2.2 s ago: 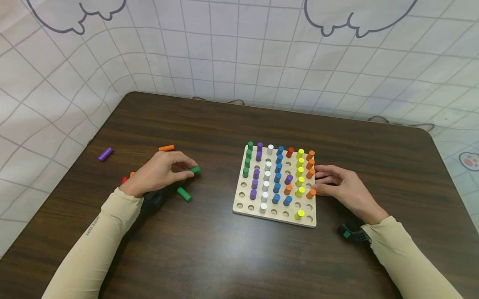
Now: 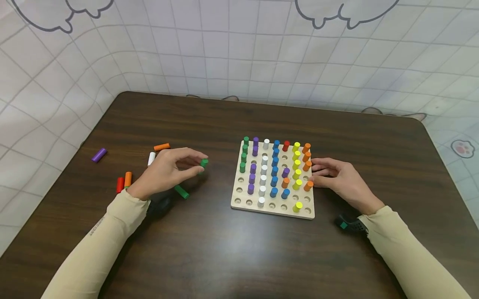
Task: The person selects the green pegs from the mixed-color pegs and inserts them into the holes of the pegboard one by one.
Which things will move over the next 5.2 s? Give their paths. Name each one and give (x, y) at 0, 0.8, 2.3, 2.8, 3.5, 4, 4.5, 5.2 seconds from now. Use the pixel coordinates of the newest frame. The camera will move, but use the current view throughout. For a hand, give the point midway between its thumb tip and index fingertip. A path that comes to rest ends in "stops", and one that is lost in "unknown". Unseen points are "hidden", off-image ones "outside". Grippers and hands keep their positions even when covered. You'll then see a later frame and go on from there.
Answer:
green peg: (204, 164) (222, 164) (239, 173) (240, 175) stops
left hand: (205, 165) (223, 166) (239, 176) (239, 176) (240, 177) (241, 178) (235, 176) (216, 169)

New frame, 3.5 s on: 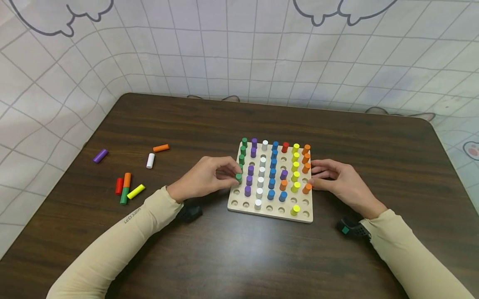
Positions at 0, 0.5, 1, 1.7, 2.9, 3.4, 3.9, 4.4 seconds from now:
left hand: (238, 179) (238, 179) (232, 178) (212, 170) (190, 184) (186, 189) stops

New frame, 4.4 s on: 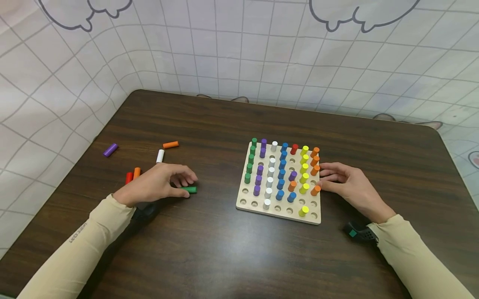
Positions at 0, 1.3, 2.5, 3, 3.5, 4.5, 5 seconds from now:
green peg: (190, 190) (199, 183) (222, 179) (229, 178) (234, 179) (243, 187) (243, 189)
left hand: (194, 188) (202, 182) (222, 180) (228, 179) (234, 178) (242, 186) (242, 188)

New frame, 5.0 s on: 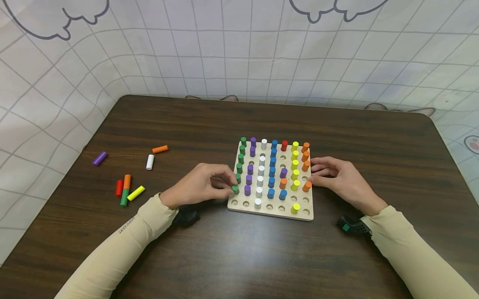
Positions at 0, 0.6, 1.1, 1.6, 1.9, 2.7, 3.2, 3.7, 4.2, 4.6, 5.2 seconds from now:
green peg: (124, 197) (124, 197) (124, 197) (124, 197) (124, 197) (124, 197) (103, 207) (108, 207) (117, 203) (129, 196) (159, 187)
left hand: (233, 188) (219, 185) (198, 181) (174, 179) (157, 181) (125, 189) (116, 201) (118, 205) (127, 201) (138, 195) (165, 188)

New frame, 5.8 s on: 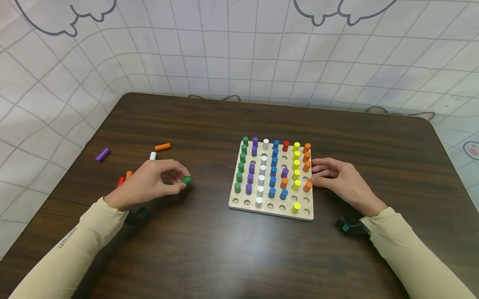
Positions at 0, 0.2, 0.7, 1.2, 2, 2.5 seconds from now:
green peg: (186, 179) (194, 179) (213, 180) (227, 186) (234, 196) (235, 198)
left hand: (186, 181) (195, 181) (214, 182) (229, 187) (234, 196) (234, 198)

